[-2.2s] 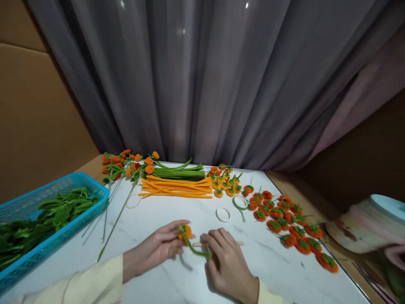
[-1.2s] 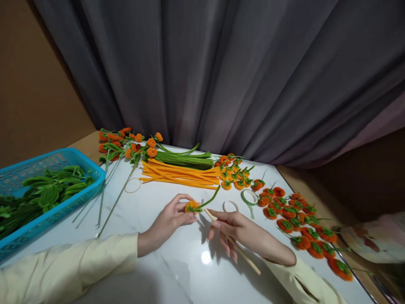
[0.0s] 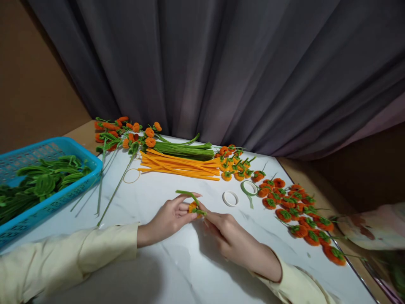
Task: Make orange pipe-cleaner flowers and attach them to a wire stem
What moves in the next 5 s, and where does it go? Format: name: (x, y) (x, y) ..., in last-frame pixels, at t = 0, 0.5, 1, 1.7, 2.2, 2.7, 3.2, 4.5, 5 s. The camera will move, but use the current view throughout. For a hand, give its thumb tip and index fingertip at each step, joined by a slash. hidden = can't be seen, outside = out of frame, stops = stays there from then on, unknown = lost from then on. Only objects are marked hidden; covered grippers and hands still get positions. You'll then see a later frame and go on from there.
orange pipe-cleaner flower with green stem: (194, 207) (194, 208) (197, 206) (193, 200) (191, 202) (194, 213) (198, 215) (204, 216) (203, 219)
thin wooden stick: hidden hidden hidden (231, 236) (208, 212) hidden hidden hidden hidden
left hand: (200, 214)/(201, 198) (196, 209)/(202, 202) (198, 205)/(202, 199) (196, 198)/(202, 198) (189, 195)/(199, 201) (195, 206)/(194, 213) (199, 212)/(205, 212) (203, 217)/(204, 213) (204, 229)/(211, 218)
right hand: (210, 228)/(196, 225) (210, 223)/(198, 224) (212, 223)/(194, 211) (207, 213)/(202, 194) (216, 213)/(212, 216) (211, 218)/(203, 210) (212, 221)/(205, 214) (219, 222)/(208, 225) (217, 239)/(206, 229)

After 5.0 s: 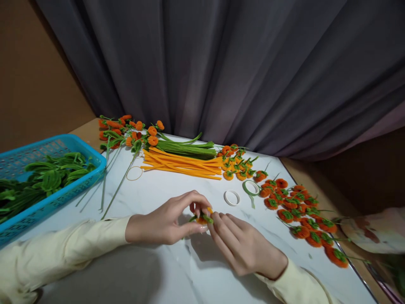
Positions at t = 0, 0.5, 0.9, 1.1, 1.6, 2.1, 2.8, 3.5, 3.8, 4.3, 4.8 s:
orange pipe-cleaner flower with green stem: (204, 217) (202, 213) (203, 206) (203, 207) (206, 205) (204, 209) (204, 206) (206, 206) (206, 208) (200, 206) (201, 208)
left hand: (205, 227)/(212, 215) (205, 220)/(209, 209) (206, 211)/(213, 208) (207, 212)/(211, 206) (202, 200)/(199, 203) (204, 204)/(198, 211) (207, 207)/(198, 207) (204, 210)/(201, 205) (208, 206)/(203, 208) (201, 203)/(197, 209) (200, 205)/(197, 210)
right hand: (218, 237)/(208, 227) (221, 232)/(208, 218) (219, 227)/(207, 214) (223, 226)/(207, 216) (222, 227)/(210, 214) (215, 234)/(205, 221) (218, 232)/(207, 219) (221, 234)/(208, 219) (220, 234)/(208, 221) (211, 212)/(202, 213) (214, 216)/(202, 219)

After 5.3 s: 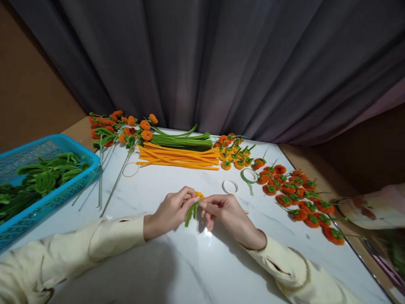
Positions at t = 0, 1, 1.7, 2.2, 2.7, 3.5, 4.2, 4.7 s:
left hand: (197, 197)/(195, 201) (200, 192)/(194, 198) (199, 192)/(194, 199) (202, 197)/(197, 198) (202, 198)/(197, 198) (201, 192)/(196, 200) (199, 193)/(196, 198) (199, 195)/(202, 192)
right hand: (198, 201)/(202, 214) (210, 205)/(199, 196) (203, 204)/(194, 196) (206, 201)/(195, 196) (205, 201)/(195, 197) (202, 198)/(200, 199) (201, 200)/(199, 197) (203, 201)/(201, 198)

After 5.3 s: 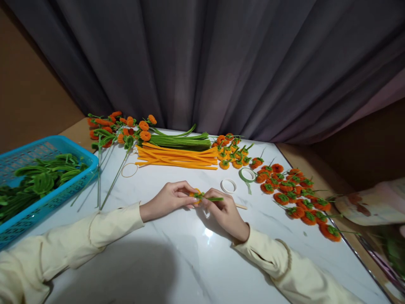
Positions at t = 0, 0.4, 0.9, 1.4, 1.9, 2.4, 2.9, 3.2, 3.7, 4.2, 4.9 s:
orange pipe-cleaner flower with green stem: (197, 198) (196, 193) (196, 193) (195, 190) (195, 189) (194, 188) (193, 188) (193, 188) (193, 189) (193, 188) (195, 194)
thin wooden stick: (227, 202) (227, 202) (227, 202) hidden hidden hidden hidden hidden hidden hidden (224, 191)
left hand: (199, 199)/(197, 195) (197, 195)/(194, 189) (198, 195)/(193, 190) (198, 191)/(194, 186) (197, 190)/(193, 185) (196, 188)/(192, 183) (195, 187)/(192, 183) (195, 187)/(192, 182) (192, 185)/(191, 182) (194, 188)/(192, 183) (195, 192)/(198, 187)
right hand: (203, 198)/(203, 207) (204, 194)/(201, 204) (207, 188)/(205, 202) (208, 192)/(202, 199) (209, 185)/(205, 200) (206, 191)/(203, 201) (204, 194)/(197, 202) (204, 194)/(198, 202) (204, 193)/(199, 202) (204, 193)/(201, 203) (212, 183)/(209, 192)

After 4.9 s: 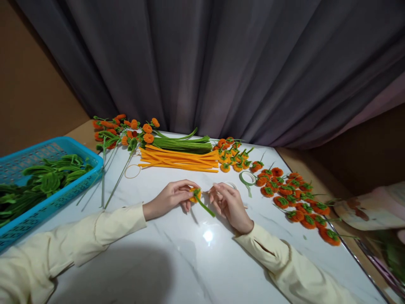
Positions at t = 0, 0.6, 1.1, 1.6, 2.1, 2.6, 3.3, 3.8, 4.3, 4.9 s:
orange pipe-cleaner flower with green stem: (196, 196) (197, 204) (200, 201) (200, 202) (198, 201) (195, 188) (191, 184) (196, 188) (198, 192) (198, 194)
thin wooden stick: (225, 193) (223, 194) (223, 194) (223, 194) (223, 194) (226, 188) (225, 227) (223, 232) (225, 231) (227, 231)
left hand: (197, 193)/(200, 189) (199, 200)/(198, 200) (199, 202)/(198, 201) (199, 203)/(198, 203) (200, 198)/(204, 193) (194, 187)/(192, 183) (195, 187)/(190, 182) (195, 194)/(195, 191) (195, 199)/(198, 197) (195, 201)/(199, 200)
right hand: (214, 185)/(210, 194) (202, 201)/(202, 204) (203, 199)/(205, 205) (202, 197)/(205, 202) (209, 194)/(208, 196) (217, 194)/(212, 183) (207, 199)/(200, 192) (206, 202)/(197, 194) (206, 203)/(196, 203) (207, 203)/(200, 211)

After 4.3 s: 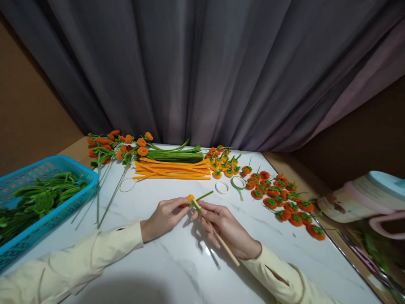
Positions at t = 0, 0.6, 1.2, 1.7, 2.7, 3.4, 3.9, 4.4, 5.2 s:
orange pipe-cleaner flower with green stem: (192, 200) (192, 202) (192, 204) (191, 206) (192, 208) (191, 209) (192, 207) (192, 204) (191, 201)
thin wooden stick: (217, 234) (218, 234) (220, 236) (221, 236) (225, 236) (208, 215) (208, 214) (212, 217) (221, 225)
left hand: (189, 207)/(193, 205) (190, 209)/(194, 208) (193, 210)/(192, 207) (195, 211)/(191, 205) (195, 211)/(192, 206) (191, 201)/(190, 203) (193, 208)/(191, 203) (193, 199)/(195, 197) (194, 202)/(197, 201)
right hand: (199, 209)/(190, 211) (199, 209)/(194, 218) (198, 214)/(196, 222) (201, 216)/(199, 226) (201, 215)/(192, 211) (210, 221)/(198, 224) (206, 217)/(191, 210) (204, 213)/(196, 217) (203, 212)/(199, 219)

